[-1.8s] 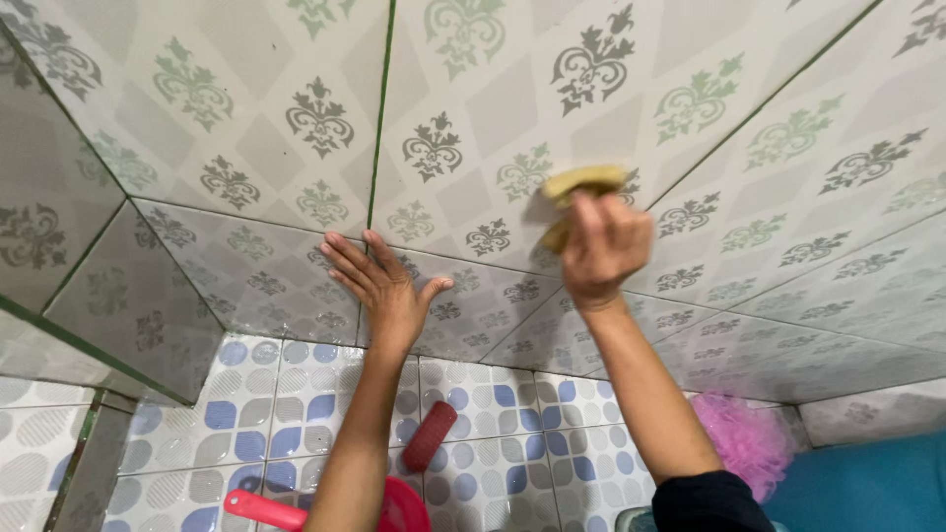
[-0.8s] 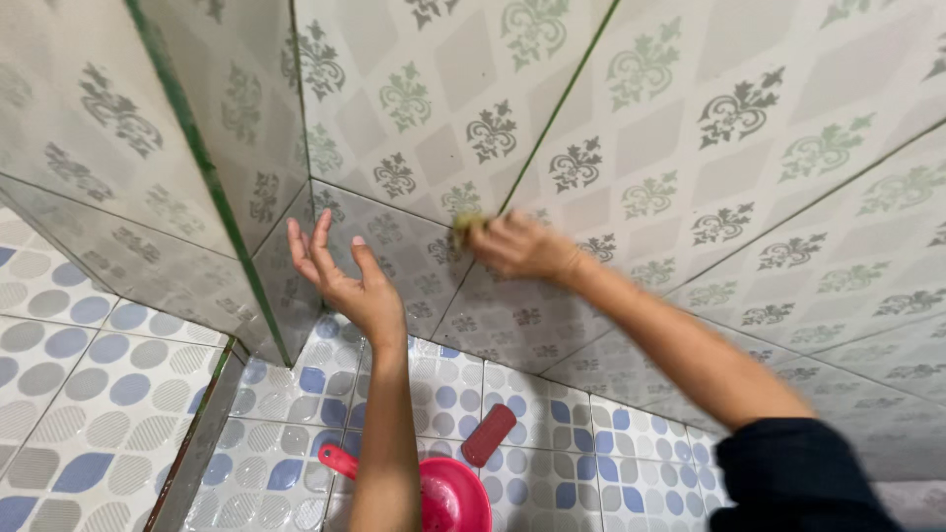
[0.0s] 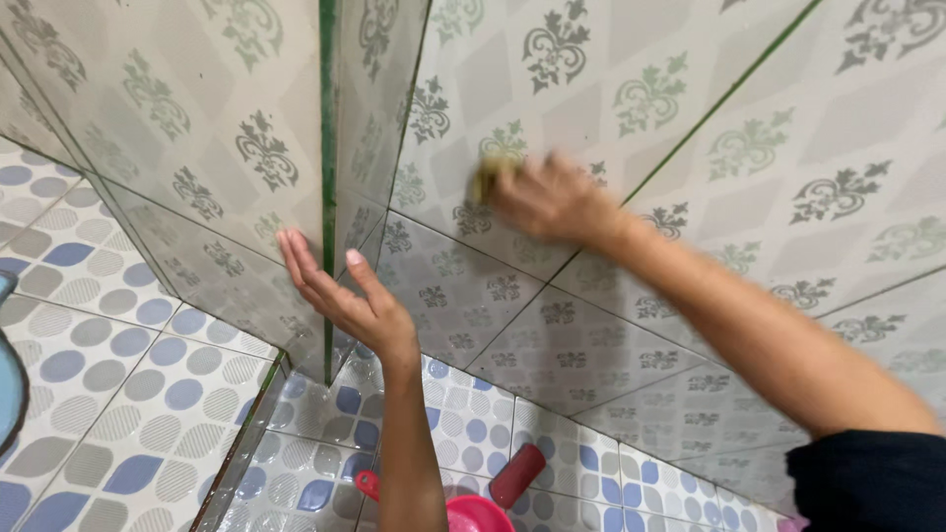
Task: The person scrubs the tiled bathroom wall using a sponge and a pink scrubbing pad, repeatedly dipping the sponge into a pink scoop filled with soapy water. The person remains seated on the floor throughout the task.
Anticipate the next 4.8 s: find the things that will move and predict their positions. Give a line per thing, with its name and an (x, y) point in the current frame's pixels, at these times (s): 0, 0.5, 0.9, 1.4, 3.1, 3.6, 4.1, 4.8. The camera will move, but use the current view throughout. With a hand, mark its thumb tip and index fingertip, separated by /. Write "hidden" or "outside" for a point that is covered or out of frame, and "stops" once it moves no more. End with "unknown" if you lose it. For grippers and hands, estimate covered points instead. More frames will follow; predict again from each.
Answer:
yellow-green sponge: (495, 173) (452, 65) (425, 280) hidden hidden outside outside hidden
pink plastic water scoop: (471, 520) (471, 520) (471, 520) outside (411, 452) stops
left hand: (347, 253)/(291, 234) (344, 247)/(265, 240) (341, 270)/(271, 245) outside/(373, 500) (388, 295)/(343, 218) (391, 292)/(336, 212) (374, 288)/(320, 205) (355, 303)/(340, 205)
right hand: (529, 183)/(499, 182) (460, 59)/(446, 28) (437, 308)/(423, 291) outside unknown

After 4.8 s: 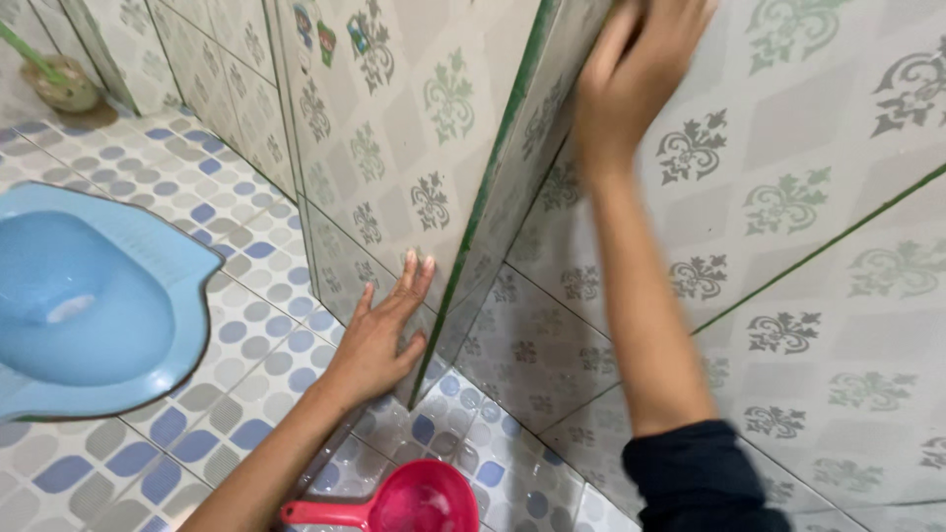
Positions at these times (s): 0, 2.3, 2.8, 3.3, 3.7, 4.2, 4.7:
yellow-green sponge: hidden hidden (409, 181) (392, 51) (452, 318) (501, 456) (508, 449)
left hand: (421, 339)/(429, 259) (381, 253)/(408, 207) (371, 239)/(391, 193) (372, 244)/(390, 198) (416, 383)/(425, 370) outside outside/(617, 526)

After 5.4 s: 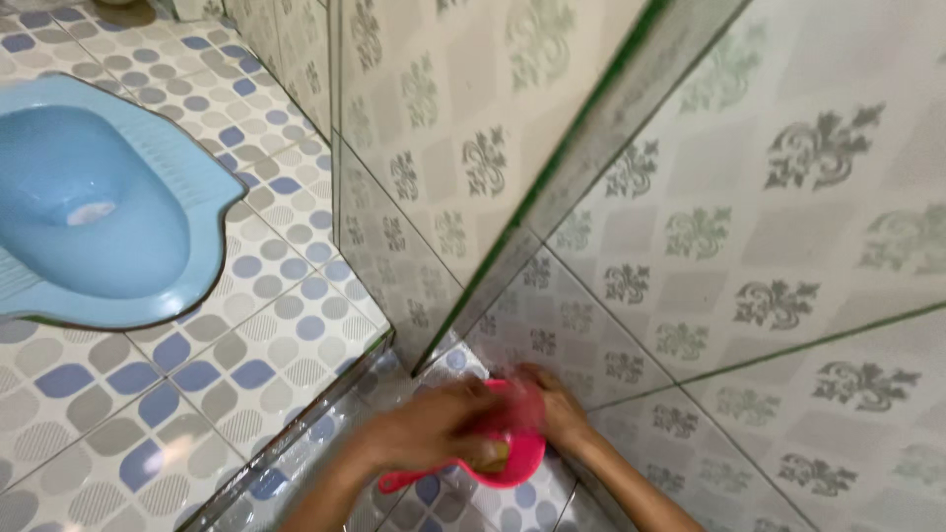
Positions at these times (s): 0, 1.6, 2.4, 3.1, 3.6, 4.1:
pink scrubbing pad: (503, 409) outside outside outside outside outside
left hand: (483, 455)/(511, 402) outside outside outside outside outside
right hand: (527, 411)/(515, 376) (453, 43)/outside (448, 59)/(583, 41) (490, 80)/(627, 48) (437, 117)/(570, 119) (448, 116)/(571, 124)

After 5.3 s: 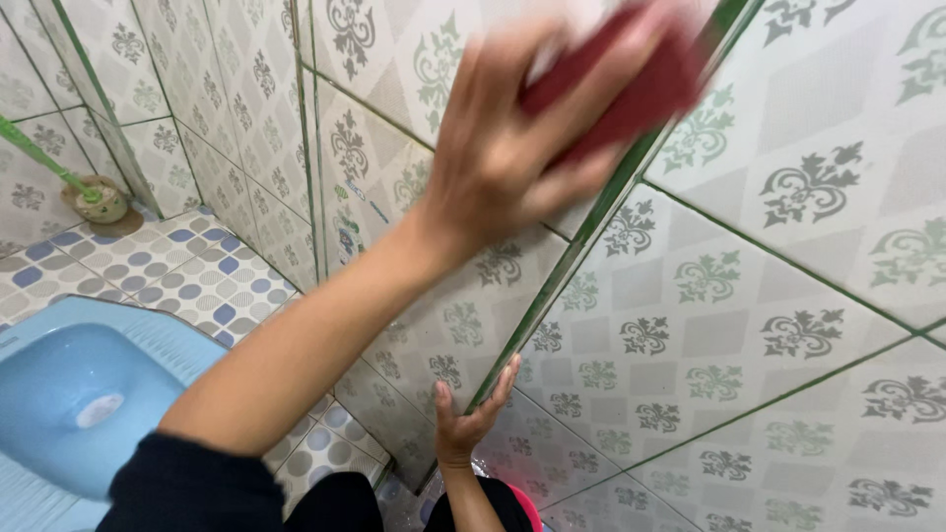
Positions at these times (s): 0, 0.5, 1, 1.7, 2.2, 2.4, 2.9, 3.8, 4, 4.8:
pink scrubbing pad: (621, 86) (487, 292) (520, 46) (417, 160) (317, 98) (500, 260) (426, 131) (323, 62) (392, 156) (482, 315)
left hand: (574, 137)/(572, 53) (527, 302)/(510, 248) (535, 105)/(509, 56) (434, 180)/(386, 121) (357, 124)/(301, 71) (501, 249)/(477, 206) (452, 169)/(415, 114) (366, 62)/(334, 13) (410, 183)/(365, 134) (490, 307)/(455, 268)

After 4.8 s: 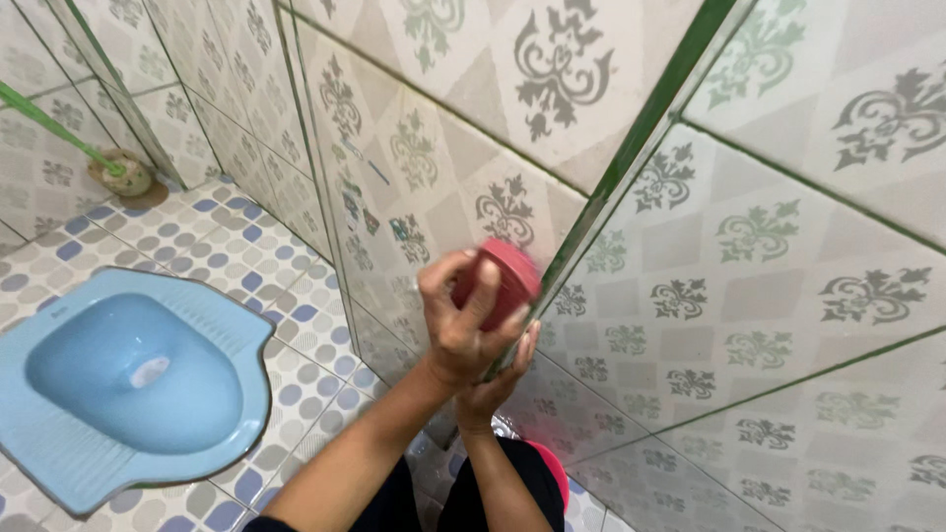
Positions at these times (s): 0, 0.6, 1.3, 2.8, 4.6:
pink scrubbing pad: (498, 284) (407, 302) (454, 353) (487, 150) (453, 195)
left hand: (507, 274)/(465, 232) (427, 307)/(384, 272) (477, 354)/(445, 319) (441, 172)/(454, 145) (368, 479)/(357, 444)
right hand: (458, 361)/(527, 339) (459, 361)/(531, 346) (468, 365)/(531, 348) (483, 373)/(532, 342) (489, 221)/(393, 181)

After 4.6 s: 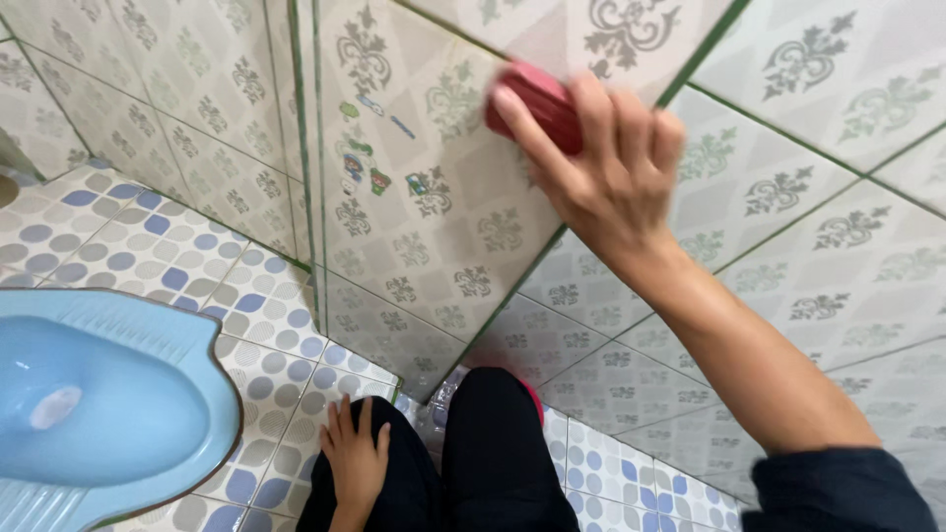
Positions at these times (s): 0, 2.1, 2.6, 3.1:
pink scrubbing pad: (540, 111) (425, 131) (540, 88) (699, 28)
right hand: (552, 134)/(511, 99) (459, 120)/(437, 110) unknown

